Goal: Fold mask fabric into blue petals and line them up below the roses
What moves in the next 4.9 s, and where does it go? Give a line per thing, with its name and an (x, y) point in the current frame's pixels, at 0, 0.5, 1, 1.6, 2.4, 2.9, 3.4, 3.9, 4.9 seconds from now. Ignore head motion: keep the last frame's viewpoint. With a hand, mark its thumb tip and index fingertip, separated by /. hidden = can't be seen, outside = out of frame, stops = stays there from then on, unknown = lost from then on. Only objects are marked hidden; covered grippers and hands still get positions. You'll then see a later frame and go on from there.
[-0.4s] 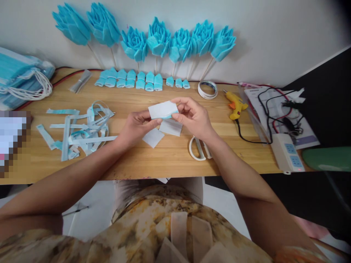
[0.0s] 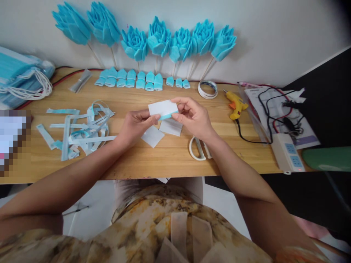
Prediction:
white and blue mask fabric piece: (163, 110) (164, 111) (164, 110) (168, 103) (168, 106) stops
left hand: (161, 116)/(156, 125) (162, 116)/(155, 125) (161, 112)/(155, 121) (171, 108)/(165, 120) (166, 103)/(166, 109) (168, 106)/(166, 114) (170, 109)/(166, 115) (168, 107)/(164, 115) (174, 109)/(171, 116)
right hand: (171, 116)/(170, 103) (169, 119)/(167, 101) (169, 119)/(166, 101) (174, 113)/(169, 93) (178, 117)/(169, 97) (171, 120)/(168, 120) (171, 118)/(168, 118) (172, 117)/(172, 114) (173, 113)/(175, 114)

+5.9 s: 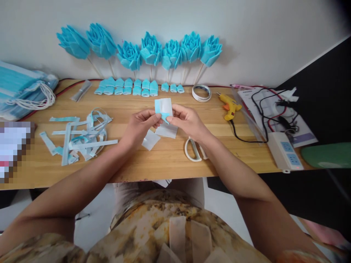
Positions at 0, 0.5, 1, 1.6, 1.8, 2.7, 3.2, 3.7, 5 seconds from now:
white and blue mask fabric piece: (164, 109) (166, 114) (166, 119) (164, 107) (163, 107) (159, 106) (157, 106) (158, 109) (160, 110)
right hand: (165, 119)/(161, 113) (164, 119)/(163, 114) (166, 113)/(166, 110) (164, 116)/(169, 117) (165, 115)/(172, 118) (168, 115)/(169, 116) (166, 118)/(167, 120) (168, 117)/(168, 118) (172, 115)/(162, 120)

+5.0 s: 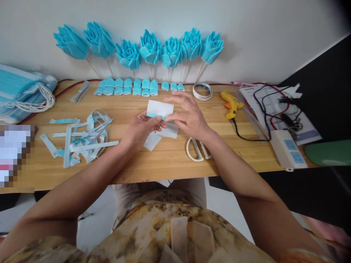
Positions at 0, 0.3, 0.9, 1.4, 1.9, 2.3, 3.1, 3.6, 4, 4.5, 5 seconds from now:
left hand: (167, 118)/(162, 118) (164, 115)/(161, 116) (163, 109)/(159, 119) (162, 111)/(155, 120) (163, 112)/(159, 120) (163, 113)/(159, 120) (165, 116)/(161, 121) (165, 117)/(162, 123) (164, 118)/(162, 124) (164, 114)/(161, 124) (167, 120)/(160, 127)
right hand: (172, 115)/(163, 120) (176, 106)/(168, 101) (169, 115)/(174, 120) (169, 116)/(160, 119) (167, 117)/(164, 118) (167, 116)/(166, 118) (166, 119)/(166, 119) (166, 116)/(171, 118) (166, 115)/(172, 116) (166, 120)/(160, 106) (165, 123)/(160, 109)

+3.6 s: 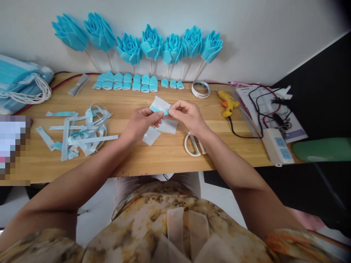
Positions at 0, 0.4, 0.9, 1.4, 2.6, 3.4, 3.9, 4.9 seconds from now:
white and blue mask fabric piece: (161, 106) (161, 107) (164, 106) (165, 109) (167, 118) (166, 118) (163, 119) (169, 109)
right hand: (166, 111)/(171, 113) (166, 111)/(172, 112) (167, 115)/(160, 102) (166, 117)/(161, 105) (170, 113)/(167, 112) (174, 102)/(167, 112) (166, 112)/(168, 118) (167, 110)/(174, 114)

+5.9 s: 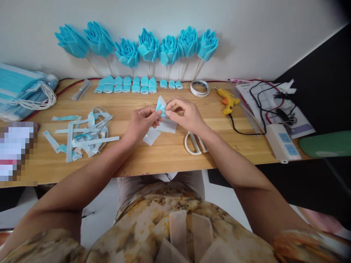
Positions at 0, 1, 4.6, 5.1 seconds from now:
white and blue mask fabric piece: (161, 107) (164, 109) (174, 100) (170, 103)
right hand: (166, 113)/(167, 113) (164, 112)/(169, 116) (174, 101)/(180, 106) (171, 103)/(177, 109)

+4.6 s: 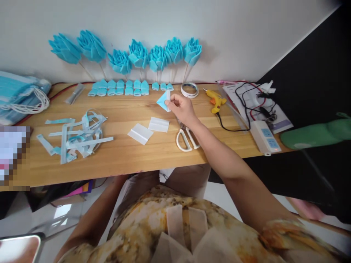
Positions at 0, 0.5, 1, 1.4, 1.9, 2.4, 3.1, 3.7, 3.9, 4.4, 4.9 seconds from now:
white and blue mask fabric piece: (165, 101) (161, 104) (161, 104) (160, 104) (163, 102) (157, 98) (160, 101) (158, 101) (158, 101) (158, 104) (161, 103)
right hand: (165, 101)/(171, 106) (162, 104)/(168, 109) (161, 104)/(167, 110) (159, 105)/(165, 110) (161, 103)/(167, 110) (167, 102)/(157, 91) (162, 107)/(165, 109) (162, 113)/(160, 97) (161, 113)/(158, 107) (162, 109)/(162, 110) (161, 109)/(161, 93)

